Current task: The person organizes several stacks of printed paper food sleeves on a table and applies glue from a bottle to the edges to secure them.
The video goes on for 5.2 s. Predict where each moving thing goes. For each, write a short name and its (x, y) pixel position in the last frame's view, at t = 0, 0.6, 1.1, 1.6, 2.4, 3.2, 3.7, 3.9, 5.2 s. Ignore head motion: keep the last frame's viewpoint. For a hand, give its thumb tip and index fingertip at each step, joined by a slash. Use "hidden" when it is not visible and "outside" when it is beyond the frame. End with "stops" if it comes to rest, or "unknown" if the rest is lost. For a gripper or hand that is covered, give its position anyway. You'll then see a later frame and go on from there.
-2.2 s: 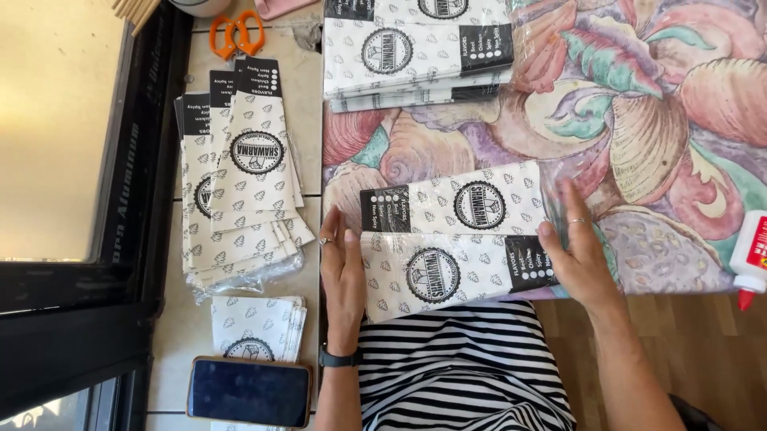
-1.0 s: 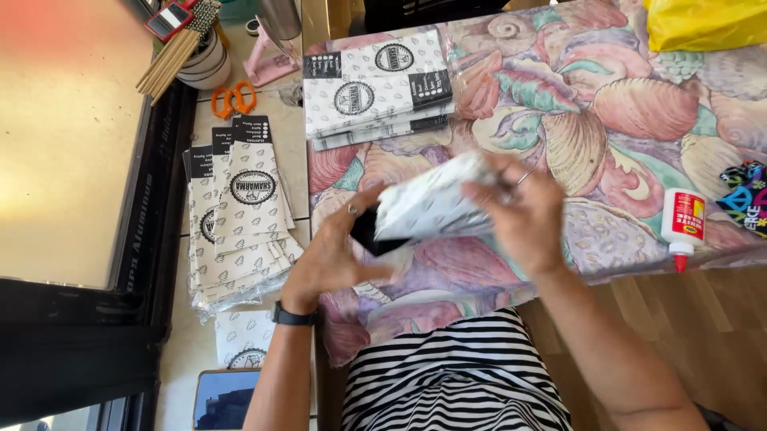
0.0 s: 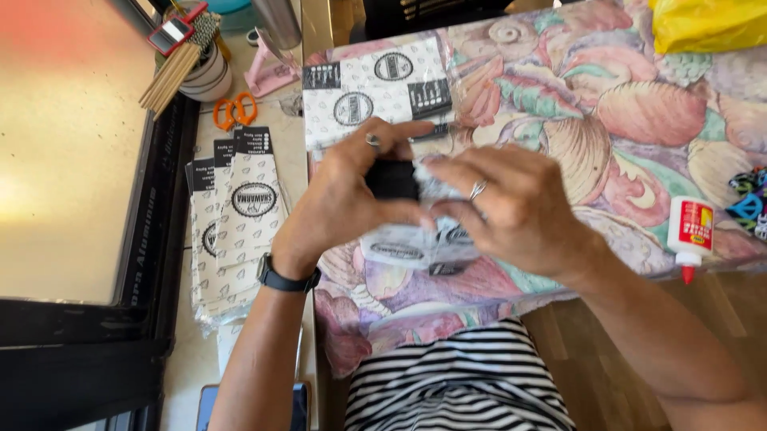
plastic-wrapped pack of printed paper sleeves: (422, 215) (437, 210) (426, 211) (423, 219) (435, 185) (438, 235) (438, 253) (437, 255) (435, 213)
left hand: (434, 233)/(428, 131) (432, 195)/(422, 139) (436, 210)/(425, 145) (446, 205)/(426, 155) (420, 160)/(416, 131) (372, 256)/(358, 226) (375, 266)/(353, 279) (375, 265)/(346, 253) (412, 189)/(409, 148)
right hand: (425, 204)/(431, 165) (464, 212)/(504, 128) (454, 176)/(467, 181) (437, 207)/(440, 153) (455, 254)/(503, 199) (519, 212)/(524, 195) (509, 225)/(514, 217) (513, 214)/(510, 211) (474, 268)/(472, 239)

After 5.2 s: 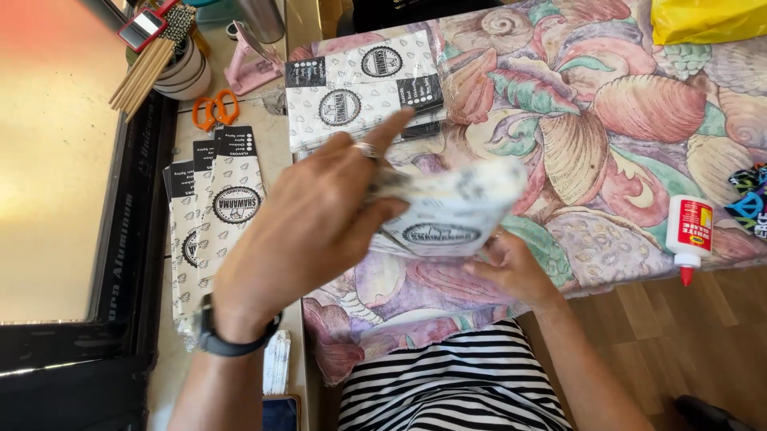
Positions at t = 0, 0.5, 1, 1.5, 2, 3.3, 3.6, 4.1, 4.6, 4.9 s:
plastic-wrapped pack of printed paper sleeves: (425, 218) (426, 215) (394, 214) (386, 215) (400, 217) (414, 188) (405, 182) (402, 177) (407, 199) (411, 201)
left hand: (398, 200)/(394, 154) (396, 233)/(400, 140) (382, 220)/(375, 121) (381, 215)/(367, 113) (375, 245)/(370, 163) (376, 182)/(370, 164) (377, 172)/(368, 162) (382, 174)/(392, 168) (374, 205)/(343, 186) (359, 205)/(334, 177)
right hand: (467, 270)/(465, 239) (471, 217)/(481, 181) (419, 229)/(403, 155) (412, 246)/(379, 141) (437, 217)/(430, 179) (490, 167)/(500, 128) (428, 176)/(431, 164) (444, 173)/(423, 192) (459, 193)/(455, 185) (500, 190)/(501, 186)

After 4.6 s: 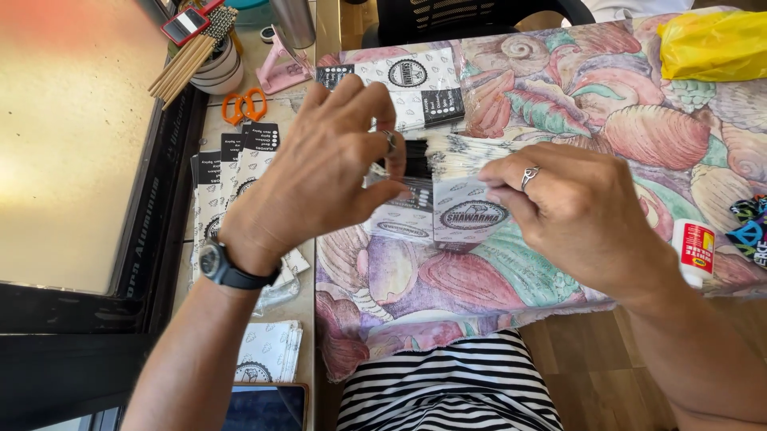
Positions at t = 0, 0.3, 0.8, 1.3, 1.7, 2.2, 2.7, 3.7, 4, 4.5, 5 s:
plastic-wrapped pack of printed paper sleeves: (441, 192) (444, 194) (446, 194) (450, 196) (452, 190) (450, 192) (452, 187) (465, 180) (537, 171) (506, 241) (475, 229)
left hand: (409, 196)/(383, 176) (395, 195)/(376, 166) (385, 169)/(366, 147) (457, 199)/(432, 155) (458, 194)/(441, 115) (447, 132)/(441, 137) (443, 103)/(437, 107) (331, 85)/(328, 85) (417, 200)/(396, 192) (437, 241)/(422, 230) (402, 228)/(387, 215)
right hand: (490, 190)/(489, 181) (528, 191)/(530, 187) (546, 199)/(556, 200) (551, 201)/(560, 202) (548, 195)/(547, 192) (552, 184)/(553, 185) (556, 208)/(551, 178) (491, 141)/(499, 112) (624, 107)/(641, 89) (588, 215)/(596, 216) (556, 203)/(561, 202)

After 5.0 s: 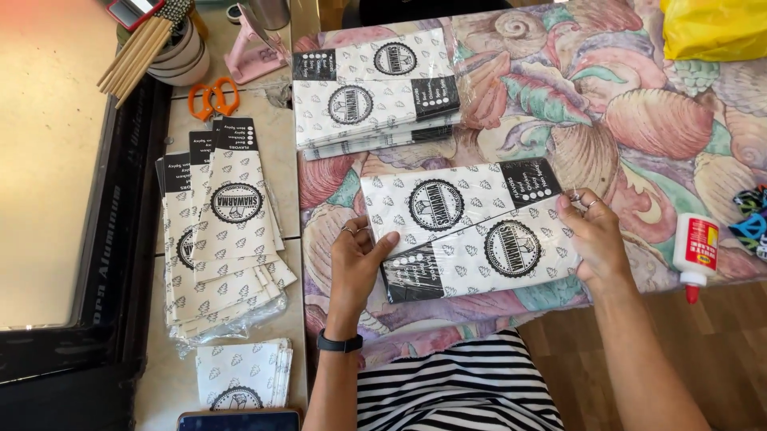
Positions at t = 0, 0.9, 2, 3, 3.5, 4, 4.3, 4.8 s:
plastic-wrapped pack of printed paper sleeves: (471, 227) (377, 81) stops
black smartphone: (240, 423) (240, 423) (240, 423) (234, 426) (323, 357) (340, 292) (339, 289) (338, 285)
loose stack of printed paper sleeves: (242, 385) (242, 385) (242, 385) (259, 424) (256, 420) outside (318, 295) (478, 237)
left hand: (395, 233)/(378, 217) (306, 87)/(293, 92) (192, 277)/(145, 225) outside outside outside (308, 412)/(273, 404) (431, 276)/(432, 214)
right hand: (557, 198)/(562, 197) (451, 56)/(450, 63) (415, 168)/(416, 159) outside/(244, 377) (364, 392)/(331, 315) (370, 334)/(359, 265) (379, 317)/(387, 235) (575, 248)/(553, 209)

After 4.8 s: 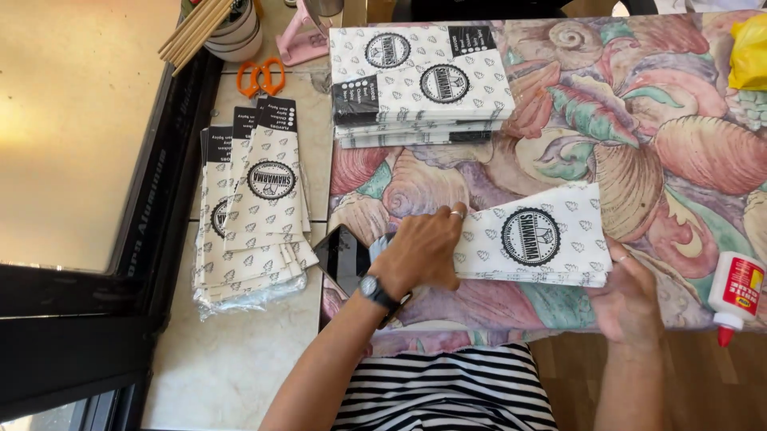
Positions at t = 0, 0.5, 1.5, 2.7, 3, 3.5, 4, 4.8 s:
loose stack of printed paper sleeves: (503, 242) (493, 239) (488, 230) (501, 233) (503, 237) (490, 236) stops
left hand: (451, 273)/(460, 211) (455, 267)/(460, 214) (406, 270)/(411, 211) (413, 264)/(421, 216) (406, 250)/(427, 213) (421, 257)/(418, 222) (330, 310)/(325, 301) (249, 229)/(208, 242)
right hand: (607, 264)/(587, 223) (564, 257)/(569, 250) (565, 245)/(586, 212) (511, 285)/(492, 197) (505, 235)/(510, 209) (501, 236)/(504, 204) stops

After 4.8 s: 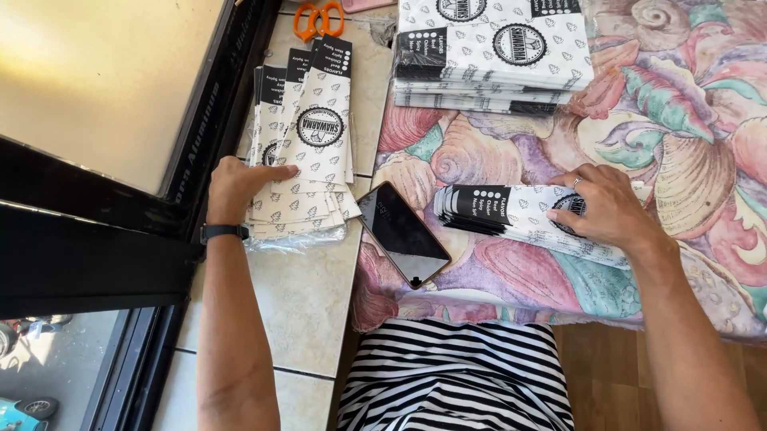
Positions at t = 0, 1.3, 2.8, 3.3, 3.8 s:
plastic-wrapped pack of printed paper sleeves: (491, 32) (510, 32) (187, 429) outside (163, 427)
stack of wrapped sleeve packs: (482, 98) (500, 118) outside (286, 414) outside
loose stack of printed paper sleeves: (537, 218) (553, 221) stops
left hand: (297, 172)/(256, 179) (453, 25)/(452, 44) outside (192, 403)/outside (302, 133)/(267, 159)
right hand: (550, 216)/(550, 184) (568, 28)/(562, 41) (201, 339)/(218, 336) (163, 370)/(225, 311) (326, 147)/(347, 137)

